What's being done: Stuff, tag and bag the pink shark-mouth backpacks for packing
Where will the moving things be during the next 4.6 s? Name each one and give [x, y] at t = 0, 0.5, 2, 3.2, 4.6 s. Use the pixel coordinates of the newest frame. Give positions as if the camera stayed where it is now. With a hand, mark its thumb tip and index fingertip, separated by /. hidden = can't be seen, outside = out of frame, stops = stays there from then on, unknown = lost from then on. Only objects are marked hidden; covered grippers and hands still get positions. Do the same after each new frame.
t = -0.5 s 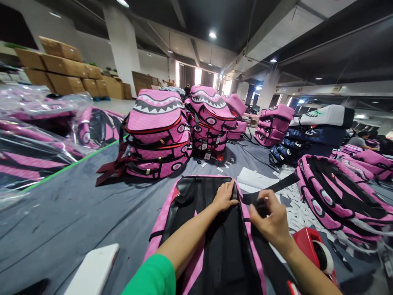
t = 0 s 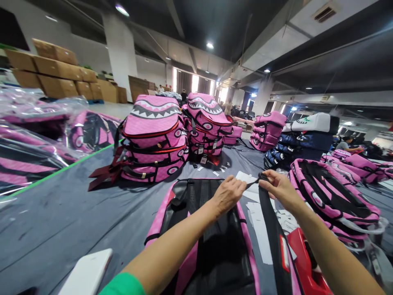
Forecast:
pink shark-mouth backpack: [203, 238] [204, 245] [204, 266] [199, 240] [195, 237]
left hand: [244, 186]/[244, 190] [230, 257]/[219, 270] [194, 207]/[192, 206] [205, 205]/[202, 193] [202, 238]/[204, 219]
right hand: [258, 180]/[260, 179] [211, 191]/[213, 179] [210, 208]/[212, 199] [215, 188]/[213, 180] outside

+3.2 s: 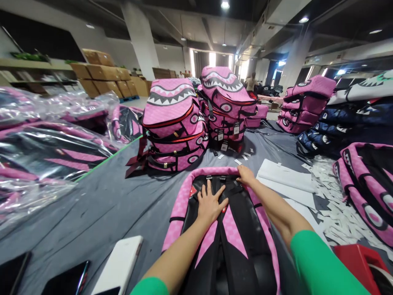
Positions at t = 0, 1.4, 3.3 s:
pink shark-mouth backpack: [221, 234] [216, 235] outside
left hand: [226, 198]/[222, 184] [223, 235]/[226, 214] [381, 179]/[369, 179]
right hand: [236, 179]/[234, 170] outside outside

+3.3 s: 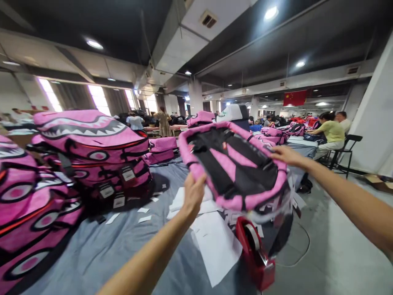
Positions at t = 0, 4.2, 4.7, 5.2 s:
pink shark-mouth backpack: [235, 166] [253, 160] stops
small white packet: hidden hidden [235, 201] outside
right hand: [265, 156]/[267, 158] [229, 207]/[230, 205] [232, 202]/[234, 199] outside

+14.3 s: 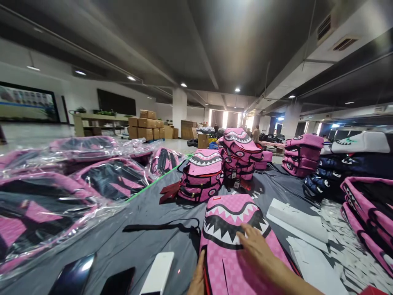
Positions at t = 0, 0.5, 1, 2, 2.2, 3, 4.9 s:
pink shark-mouth backpack: [239, 246] [238, 249] [237, 251] [245, 265] [247, 262] [236, 242] [240, 245]
right hand: [244, 248]/[236, 235] [205, 244]/[208, 245] [247, 287]/[241, 288] [287, 248]/[285, 247] outside [267, 292]/[266, 291] unknown

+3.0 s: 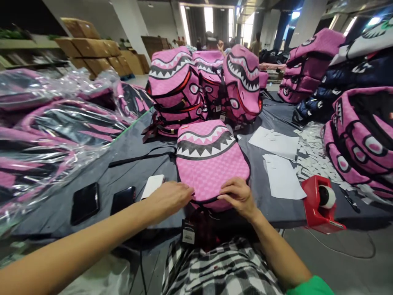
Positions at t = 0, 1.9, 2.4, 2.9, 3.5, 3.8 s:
pink shark-mouth backpack: [211, 164] [215, 166] [208, 169] [206, 172] stops
left hand: [189, 199]/[186, 203] [240, 213]/[241, 213] [223, 214]/[216, 226] [217, 227]/[225, 219] [228, 238]/[239, 233] [244, 256]/[254, 252]

